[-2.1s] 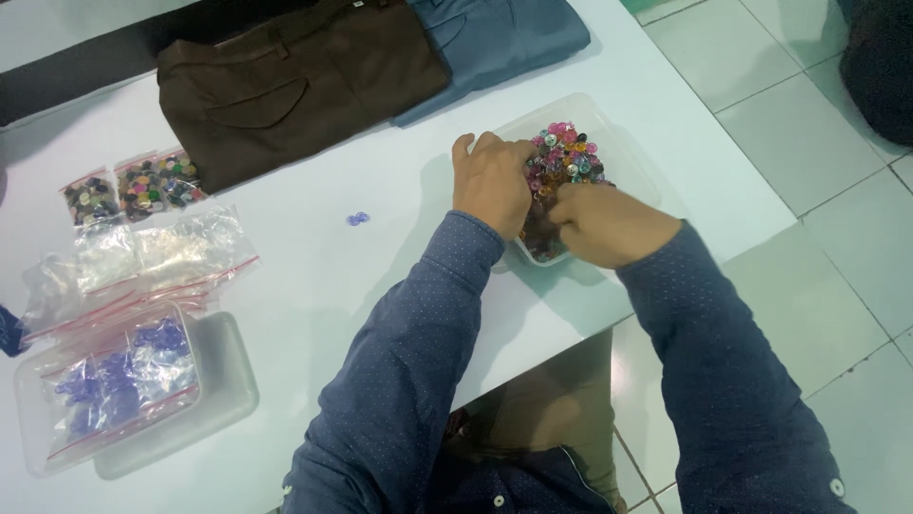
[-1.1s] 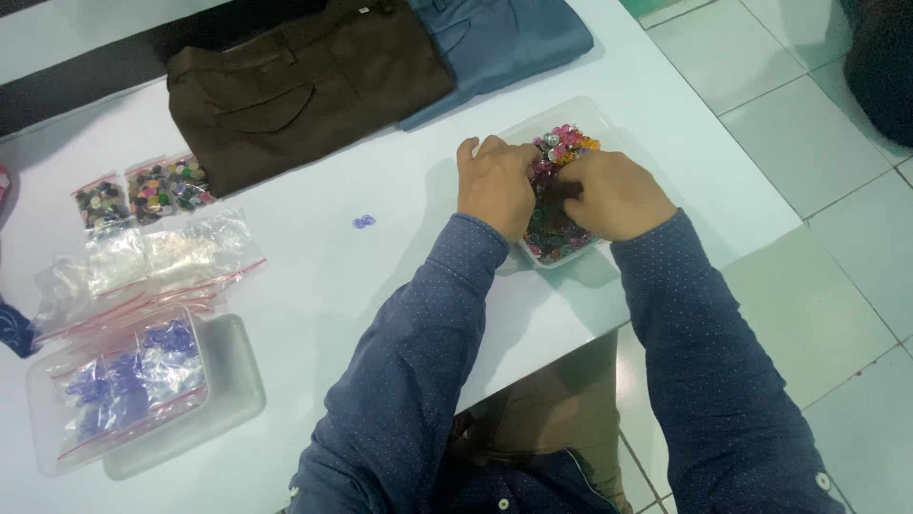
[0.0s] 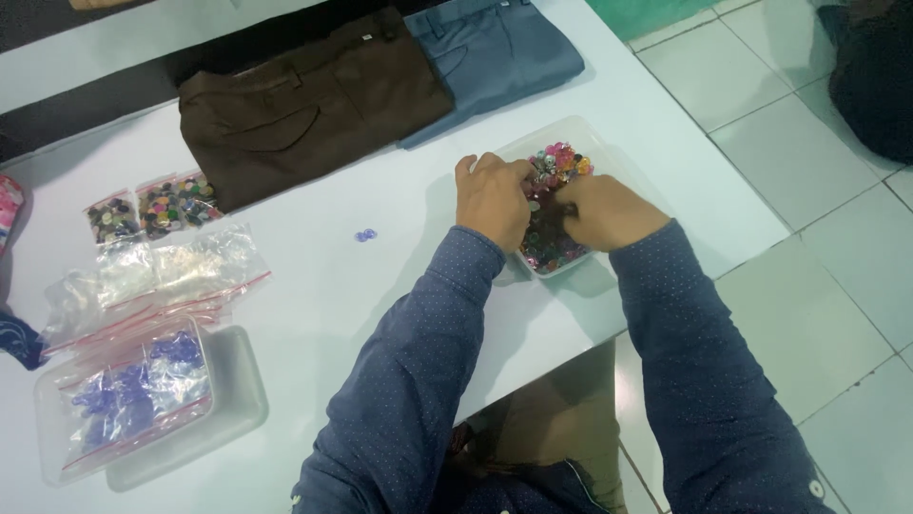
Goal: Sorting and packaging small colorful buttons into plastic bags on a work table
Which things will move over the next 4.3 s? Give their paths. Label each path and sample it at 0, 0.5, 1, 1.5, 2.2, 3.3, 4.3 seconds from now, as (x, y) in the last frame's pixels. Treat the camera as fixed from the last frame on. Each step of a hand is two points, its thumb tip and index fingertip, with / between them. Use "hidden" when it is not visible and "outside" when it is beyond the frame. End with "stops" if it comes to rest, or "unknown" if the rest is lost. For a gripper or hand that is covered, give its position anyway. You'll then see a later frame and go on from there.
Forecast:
right hand: (569, 215)/(559, 209) (547, 218)/(539, 210) (576, 216)/(581, 211) (574, 192)/(562, 179) (574, 203)/(558, 197) (579, 213)/(559, 210) (563, 219)/(538, 207)

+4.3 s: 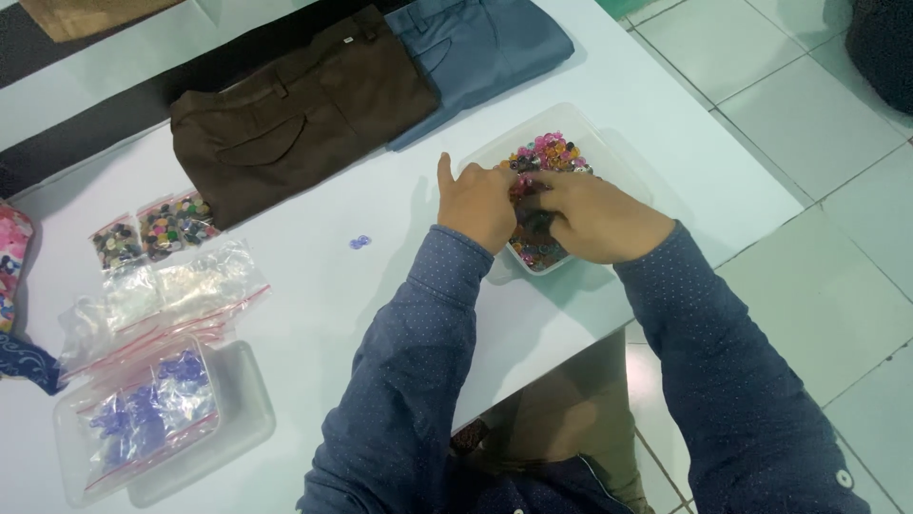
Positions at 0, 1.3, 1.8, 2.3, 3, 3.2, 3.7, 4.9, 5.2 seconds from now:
small purple button: hidden (544, 160) (539, 169) (509, 170) (529, 161) (537, 161) (511, 161) (359, 251) (354, 253)
small purple button: hidden hidden hidden hidden (557, 163) (551, 164) (519, 163) (350, 258) (347, 260)
left hand: (494, 198)/(512, 186) (530, 184)/(545, 159) (536, 179)/(536, 167) (516, 179)/(516, 160) (520, 168)/(533, 156) (528, 173)/(542, 158) (510, 176)/(514, 160) (351, 265)/(354, 258) (337, 265)/(336, 250)
right hand: (553, 214)/(528, 203) (561, 182)/(550, 166) (557, 187)/(551, 175) (561, 200)/(555, 192) (571, 174)/(563, 161) (563, 173)/(555, 161) (528, 169)/(515, 155) (361, 262)/(354, 253) (355, 267)/(350, 251)

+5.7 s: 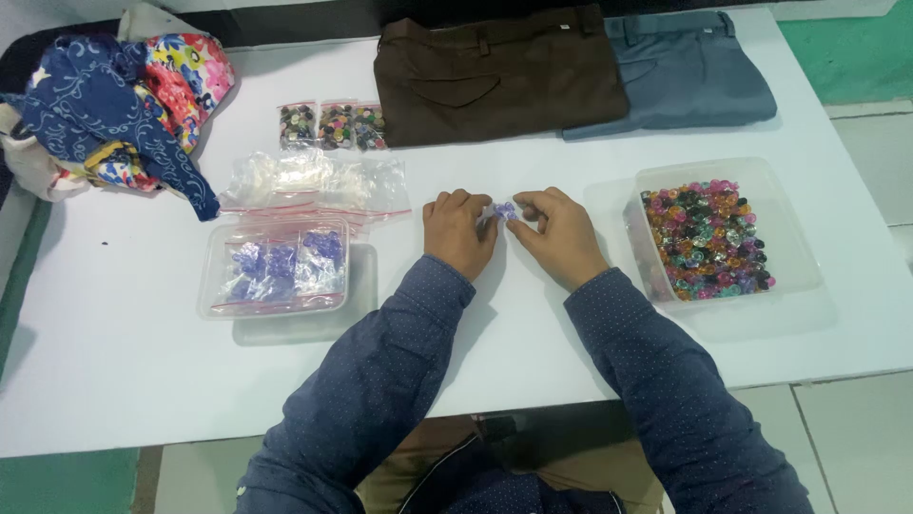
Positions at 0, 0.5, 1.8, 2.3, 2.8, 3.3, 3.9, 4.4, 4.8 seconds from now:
small purple button: hidden hidden hidden hidden (724, 216) (697, 221) stops
left hand: (490, 220)/(488, 206) (491, 224)/(490, 217) (557, 234)/(579, 227) (695, 237)/(710, 228) (704, 228)/(714, 217) (690, 228)/(696, 216) (684, 230)/(687, 224) (687, 224)/(690, 217) (684, 226)/(690, 217)
right hand: (513, 223)/(516, 203) (514, 223)/(515, 212) (741, 263)/(742, 245) (697, 249)/(690, 231) (736, 225)/(738, 188) (680, 289)/(680, 274) (756, 234)/(749, 229) (747, 239)/(714, 216) (740, 249)/(730, 229)

